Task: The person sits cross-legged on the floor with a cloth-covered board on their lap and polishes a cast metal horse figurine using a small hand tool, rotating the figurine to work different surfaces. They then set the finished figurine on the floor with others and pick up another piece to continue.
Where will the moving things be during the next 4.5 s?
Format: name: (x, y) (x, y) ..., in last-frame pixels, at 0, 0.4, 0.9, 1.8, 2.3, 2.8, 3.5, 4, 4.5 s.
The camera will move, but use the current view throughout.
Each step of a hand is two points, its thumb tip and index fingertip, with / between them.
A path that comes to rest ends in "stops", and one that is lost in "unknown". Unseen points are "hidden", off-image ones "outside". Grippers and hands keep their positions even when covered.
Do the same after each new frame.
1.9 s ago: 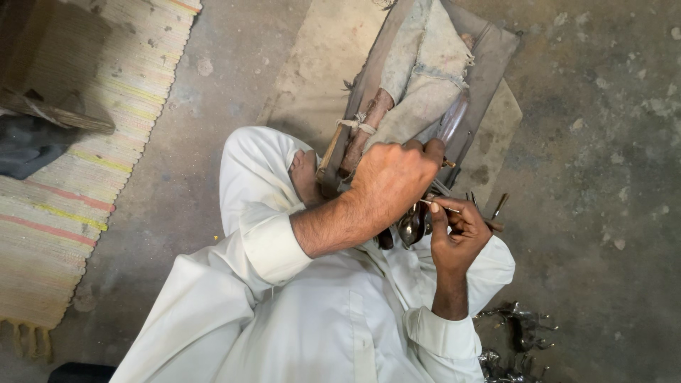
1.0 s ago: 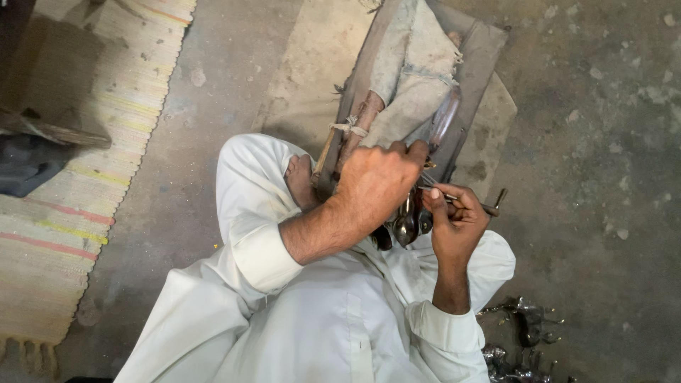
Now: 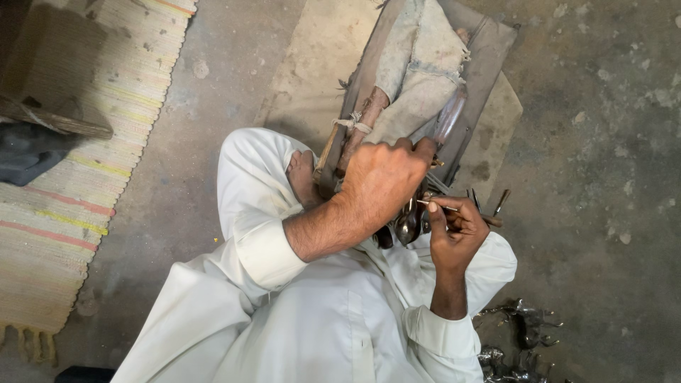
dark metal horned animal figurine: (409, 217) (409, 215) (411, 215) (398, 201) stops
thin wooden-handled metal tool: (458, 211) (458, 213) (457, 216) (458, 174) (453, 174) (452, 174) (450, 186) (448, 190) (448, 193)
left hand: (412, 165)/(414, 149) (419, 163)/(415, 151) (417, 165)/(419, 148) (405, 157)/(412, 145) (393, 158)/(401, 150) (389, 159)/(398, 150) (383, 162)/(400, 152) stops
right hand: (431, 203)/(435, 201) (430, 205)/(435, 204) (431, 207)/(434, 202) (432, 171)/(436, 167) (425, 170)/(429, 164) (424, 174)/(428, 170) (421, 182)/(424, 178) (421, 185)/(424, 182) (420, 190)/(424, 187)

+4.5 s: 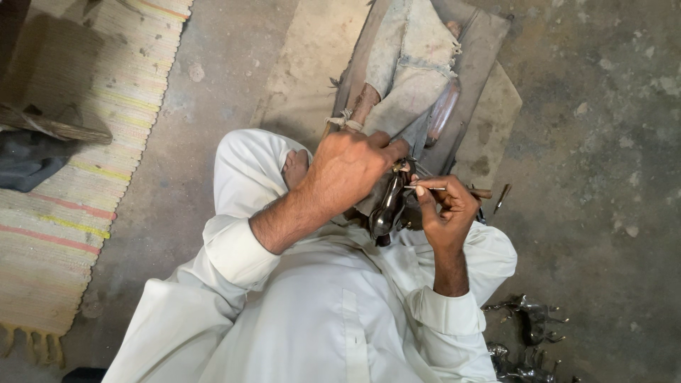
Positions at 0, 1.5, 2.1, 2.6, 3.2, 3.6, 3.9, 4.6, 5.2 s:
dark metal horned animal figurine: (389, 200) (400, 197) (425, 194) (442, 175) (427, 163) (416, 174) (411, 178) (411, 180) (419, 182)
thin wooden-handled metal tool: (447, 189) (400, 260) (438, 256) (461, 202) (450, 165) (448, 160) (454, 169) (469, 195) (478, 183)
left hand: (380, 161)/(392, 150) (372, 174)/(376, 163) (381, 153)/(383, 147) (389, 172)/(388, 170) (355, 249)/(406, 197) (445, 144)/(463, 132) (439, 138)/(440, 156) (440, 132)/(440, 145) (445, 137)/(443, 140)
right hand: (419, 187)/(422, 184) (376, 261)/(379, 271) (404, 242)/(423, 226) (458, 183)/(446, 187) (429, 166)/(423, 177) (419, 170)/(423, 175) (414, 181)/(419, 182) (445, 184)/(463, 176) (451, 171)/(458, 166)

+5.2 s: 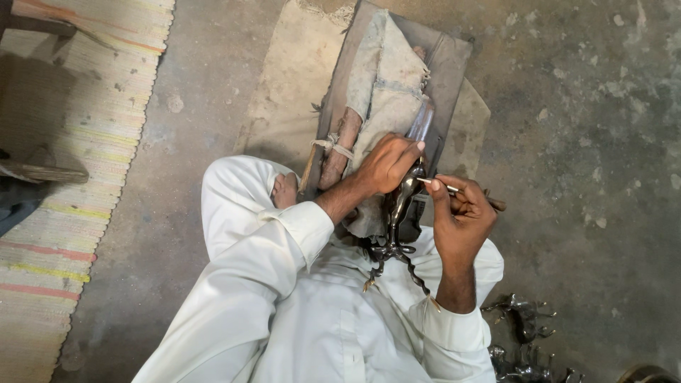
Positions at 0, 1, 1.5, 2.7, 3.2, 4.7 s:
thin wooden-handled metal tool: (460, 191) (457, 206) (453, 210) (449, 213) (448, 211) (458, 189)
right hand: (434, 182)/(440, 177) (423, 199)/(428, 193) (422, 200)/(427, 196) (421, 206)/(425, 200) (418, 208)/(422, 202) (435, 180)/(438, 176)

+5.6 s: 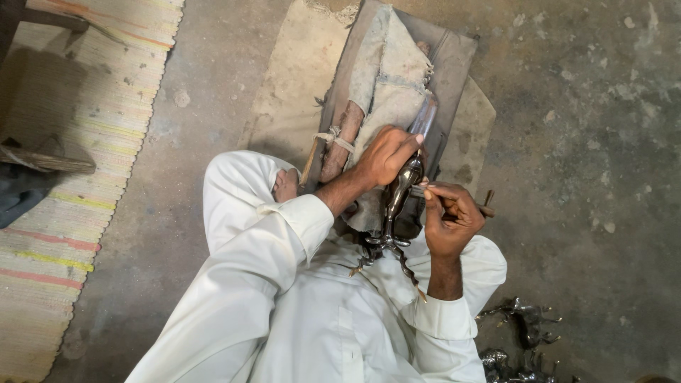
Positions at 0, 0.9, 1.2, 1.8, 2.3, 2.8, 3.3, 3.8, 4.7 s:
right hand: (427, 191)/(433, 188) (423, 194)/(428, 191) (422, 196)/(428, 192) (422, 197)/(425, 195) (418, 200)/(423, 198) (438, 178)/(441, 176) (432, 184)/(438, 181) (427, 191)/(432, 190) (421, 196)/(425, 193)

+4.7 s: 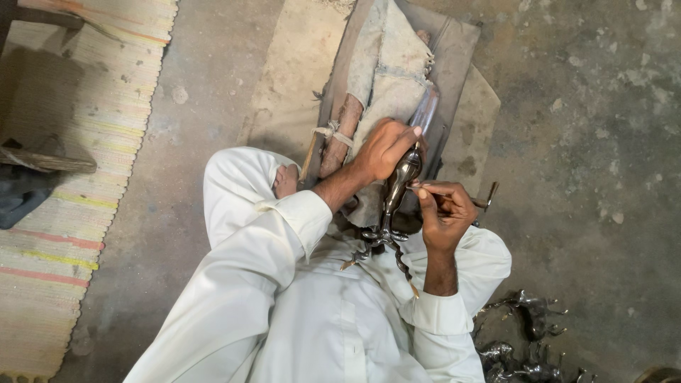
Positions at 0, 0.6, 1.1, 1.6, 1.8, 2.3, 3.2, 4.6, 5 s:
dark metal horned animal figurine: (399, 183) (399, 184) (402, 184) (405, 180) (419, 178) (454, 193) (402, 171) (399, 175) (397, 178)
thin wooden-handled metal tool: (447, 196) (446, 201) (452, 205) (432, 242) (467, 243) (484, 201) (462, 149) (446, 184) (447, 187)
left hand: (418, 129)/(420, 155) (418, 130)/(420, 153) (420, 130)/(421, 150) (430, 123)/(420, 146) (432, 132)/(436, 143) (420, 210)/(419, 170) (419, 138)/(427, 120) (417, 146)/(414, 115) (418, 146)/(414, 116)
right hand: (423, 189)/(428, 187) (420, 195)/(424, 193) (429, 199)/(434, 197) (389, 231)/(405, 213) (424, 227)/(438, 217) (529, 195)/(512, 177) (449, 137)/(459, 124) (424, 178)/(426, 174) (423, 180)/(425, 178)

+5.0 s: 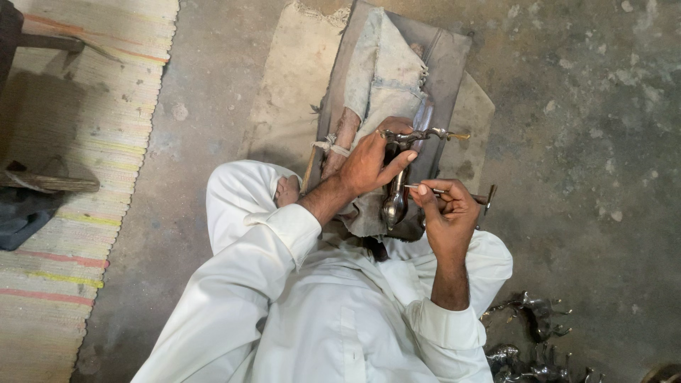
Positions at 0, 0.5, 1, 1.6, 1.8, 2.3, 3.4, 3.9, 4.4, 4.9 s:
thin wooden-handled metal tool: (446, 193) (445, 197) (444, 202) (445, 208) (445, 211) (443, 219) (444, 191) (440, 201) (440, 203) (439, 207)
right hand: (422, 186)/(424, 185) (420, 191)/(422, 189) (418, 197)/(420, 195) (419, 205)/(422, 203) (418, 209)/(422, 206) (414, 215)/(417, 213) (422, 184)/(424, 183) (418, 195)/(421, 195) (418, 199)/(420, 198) (416, 205)/(420, 204)

